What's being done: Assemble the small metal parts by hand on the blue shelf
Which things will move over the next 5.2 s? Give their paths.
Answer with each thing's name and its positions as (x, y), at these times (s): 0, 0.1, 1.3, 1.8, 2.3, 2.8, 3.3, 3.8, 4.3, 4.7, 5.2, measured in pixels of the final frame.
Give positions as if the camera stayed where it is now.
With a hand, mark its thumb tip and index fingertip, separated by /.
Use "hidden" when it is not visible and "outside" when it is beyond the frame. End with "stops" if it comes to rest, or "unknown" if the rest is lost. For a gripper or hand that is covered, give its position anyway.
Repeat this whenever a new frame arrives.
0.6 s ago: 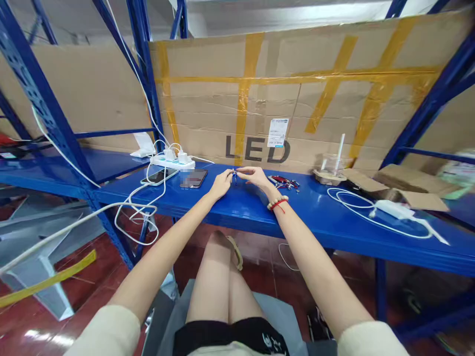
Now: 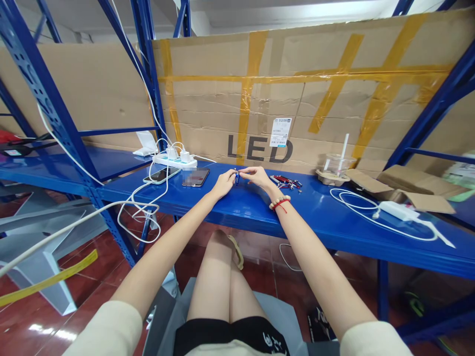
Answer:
right hand: (238, 174)/(238, 172) (238, 174)/(237, 173) (238, 174)/(237, 172) (239, 170)/(239, 171) (238, 174)/(239, 179) (237, 174)/(238, 178) (238, 174)/(238, 175) (238, 175)/(238, 176) (237, 177)/(238, 178) (237, 179)/(239, 181) (236, 178)/(241, 183)

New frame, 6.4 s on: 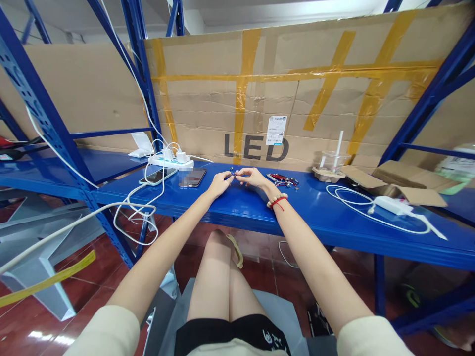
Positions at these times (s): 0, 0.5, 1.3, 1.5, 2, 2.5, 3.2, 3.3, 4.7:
left hand: (233, 176)/(233, 182) (235, 178)/(237, 179) (233, 175)/(235, 179) (234, 175)/(235, 178) (232, 174)/(235, 173) (232, 173)/(236, 174) (231, 173)/(233, 173) (230, 173)/(233, 171) (233, 175)/(237, 175)

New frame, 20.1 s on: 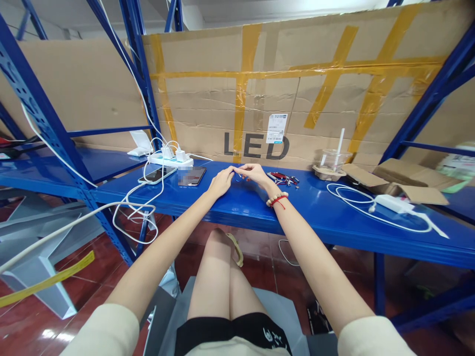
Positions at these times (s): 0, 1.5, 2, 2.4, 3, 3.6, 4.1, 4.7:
right hand: (235, 169)/(237, 172) (235, 169)/(235, 168) (235, 173)/(236, 173) (236, 179)/(240, 180) (236, 176)/(240, 179) (235, 174)/(242, 179) (235, 172)/(243, 179) (230, 174)/(234, 176)

